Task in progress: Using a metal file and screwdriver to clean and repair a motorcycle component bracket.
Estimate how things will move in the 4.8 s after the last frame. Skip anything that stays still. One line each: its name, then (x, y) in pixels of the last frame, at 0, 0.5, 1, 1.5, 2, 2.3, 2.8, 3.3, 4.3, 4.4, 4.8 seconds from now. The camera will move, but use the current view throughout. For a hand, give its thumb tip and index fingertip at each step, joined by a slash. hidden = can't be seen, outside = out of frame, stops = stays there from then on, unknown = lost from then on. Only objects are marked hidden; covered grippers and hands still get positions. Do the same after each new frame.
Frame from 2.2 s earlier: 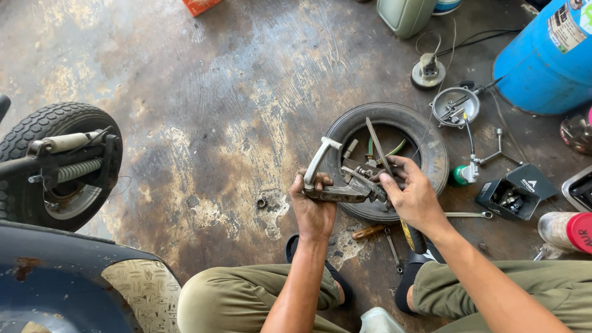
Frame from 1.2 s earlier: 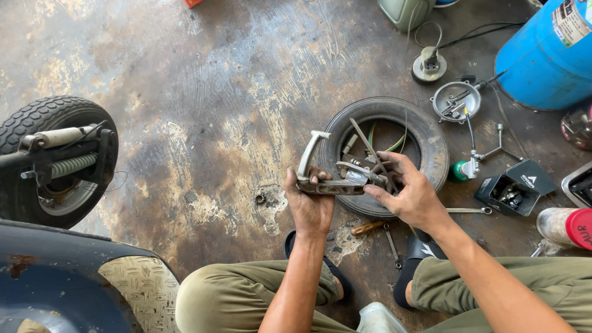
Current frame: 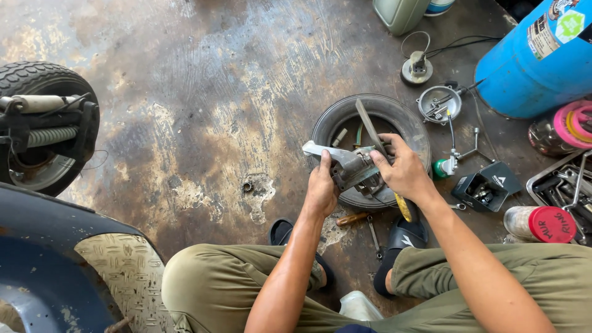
metal pedal bracket assembly: (346, 166) (336, 162) (326, 148) (336, 147) (344, 147) (347, 149) (353, 148) (350, 143) (309, 157) (310, 162) (318, 166)
metal file with yellow handle: (386, 161) (394, 153) (403, 199) (369, 202) stops
left hand: (324, 149)/(339, 158) (306, 152)/(325, 155) (298, 150)/(312, 151) (305, 156)/(322, 154) (304, 156)/(329, 153) (304, 157)/(332, 154) (303, 157)/(336, 152) (306, 164)/(347, 158) (289, 148)/(306, 155) (290, 153)/(302, 152) (299, 149)/(316, 157)
right hand: (375, 152)/(378, 140) (386, 150)/(389, 136) (375, 205)/(374, 195) (368, 199)/(363, 185) (368, 206)/(363, 189) (369, 208)/(365, 191) (358, 188)/(365, 178) (338, 159)/(360, 130) (366, 235)/(367, 225) (360, 231)/(359, 223) (410, 179)/(419, 175)

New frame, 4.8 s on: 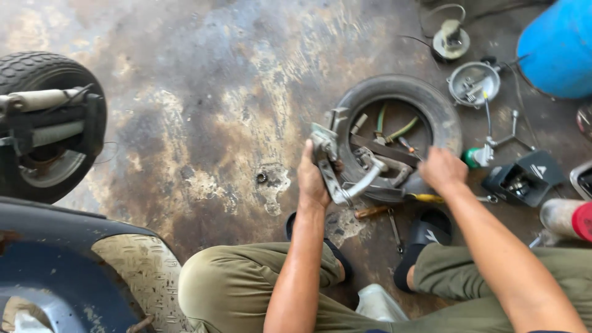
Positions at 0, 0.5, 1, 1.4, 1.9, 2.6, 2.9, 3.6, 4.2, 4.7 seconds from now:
metal pedal bracket assembly: (328, 155) (333, 153) (362, 155) (379, 167) stops
screwdriver with orange and grey handle: (412, 150) (402, 129) (514, 150) (429, 190) (412, 203) (418, 204) (410, 210) (405, 217) (418, 211) (411, 214)
left hand: (308, 137)/(326, 145) (308, 139)/(329, 147) (338, 143)/(357, 145) (359, 148)/(365, 156) (363, 152)/(368, 159) (364, 151)/(373, 157) stops
right hand: (424, 164)/(434, 159) (422, 153)/(422, 159) (418, 158)/(430, 151) (368, 175)/(372, 175) (362, 180)/(369, 183) (363, 178)/(371, 182) (361, 178)/(369, 184) (359, 181)/(368, 186) (367, 180)/(375, 182) (367, 179)/(370, 183)

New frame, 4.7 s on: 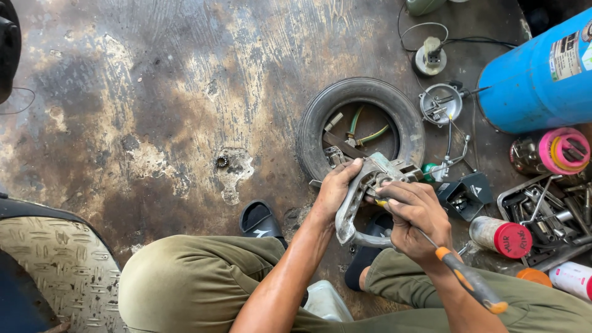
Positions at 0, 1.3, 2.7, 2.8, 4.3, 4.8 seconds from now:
screwdriver with orange and grey handle: (442, 253) (431, 238) (441, 220) (439, 218) (439, 218) (436, 213)
left hand: (357, 157)/(362, 164) (355, 159)/(359, 165) (353, 162)/(355, 169) (353, 161)/(355, 169) (354, 158)/(354, 161) (351, 158)/(351, 159)
right hand: (386, 201)/(386, 204) (381, 190)/(387, 196) (388, 183)/(394, 188) (386, 183)/(393, 187) (387, 183)/(392, 190) (382, 181)/(388, 188)

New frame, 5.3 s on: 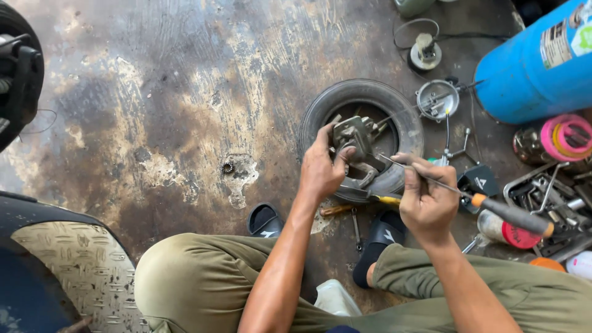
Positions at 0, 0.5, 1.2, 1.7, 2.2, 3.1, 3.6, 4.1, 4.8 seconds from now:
metal pedal bracket assembly: (352, 139) (342, 137) (342, 155) (358, 164) (360, 164) (361, 164) (361, 165) (361, 165) (366, 178)
screwdriver with orange and grey handle: (477, 200) (467, 179) (440, 171) (431, 169) (420, 180) (426, 182) (428, 186) (425, 187) (438, 133)
left hand: (355, 148)/(337, 123) (329, 138)/(320, 126) (320, 141)/(329, 148) (334, 151)/(337, 144) (338, 151)/(340, 146) (339, 151)/(341, 143) (341, 152)/(344, 143) (342, 153)/(345, 143) (354, 155)/(356, 146)
right hand: (405, 167)/(413, 171) (408, 170)/(411, 171) (385, 184)/(388, 183) (374, 159)/(385, 164) (369, 163)/(377, 172) (369, 165)/(382, 172) (371, 165)/(382, 173) (371, 167)/(382, 175) (383, 156)/(393, 156)

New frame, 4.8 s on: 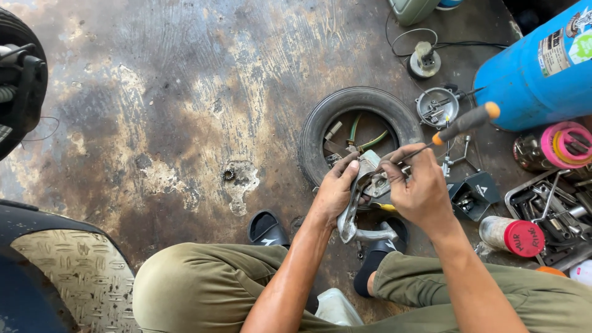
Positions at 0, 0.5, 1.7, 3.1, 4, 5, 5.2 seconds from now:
screwdriver with orange and grey handle: (438, 140) (446, 137) (444, 151) (451, 169) (435, 168) (436, 186) (434, 186)
left hand: (355, 163)/(357, 154) (360, 167)/(360, 167) (359, 166)/(359, 169) (355, 165)/(361, 171) (354, 166)/(361, 166) stops
right hand: (383, 164)/(394, 164) (389, 163)/(398, 164) (387, 166)/(396, 170) (386, 170)/(397, 177) (379, 170)/(388, 177) stops

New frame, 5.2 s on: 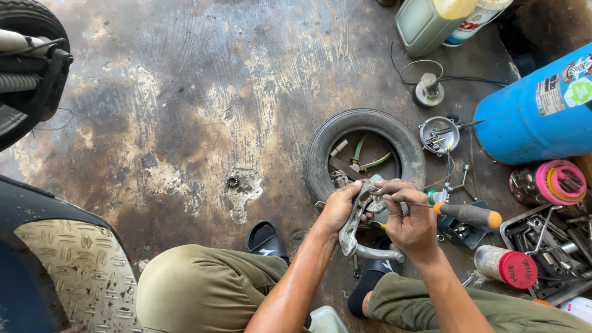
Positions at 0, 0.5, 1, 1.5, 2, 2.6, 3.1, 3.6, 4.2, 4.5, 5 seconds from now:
metal pedal bracket assembly: (366, 204) (367, 203) (367, 202) (368, 202) (366, 202) (363, 198) (364, 169) (359, 166) (343, 158) (343, 155) (348, 127)
screwdriver with orange and grey handle: (438, 208) (444, 202) (432, 198) (438, 195) (428, 199) (426, 192) (501, 197) (492, 196) (363, 175) (363, 174) hidden
left hand: (355, 183)/(363, 183) (357, 181)/(362, 180) (358, 179)/(360, 177) (359, 179)/(362, 175) (359, 180)/(361, 176) (356, 178)/(359, 172) (363, 187)/(356, 158) (359, 180)/(350, 151) (331, 164)/(328, 148) (334, 163)/(328, 145) (335, 125)/(338, 124)
right hand: (384, 193)/(393, 199) (387, 193)/(395, 198) (383, 195)/(390, 201) (388, 192)/(396, 199) (383, 193)/(390, 200) (380, 192)/(389, 199) (422, 186)/(433, 195) (422, 190)/(429, 193) (365, 215)/(365, 208) (368, 216)/(367, 212) (562, 93)/(564, 92)

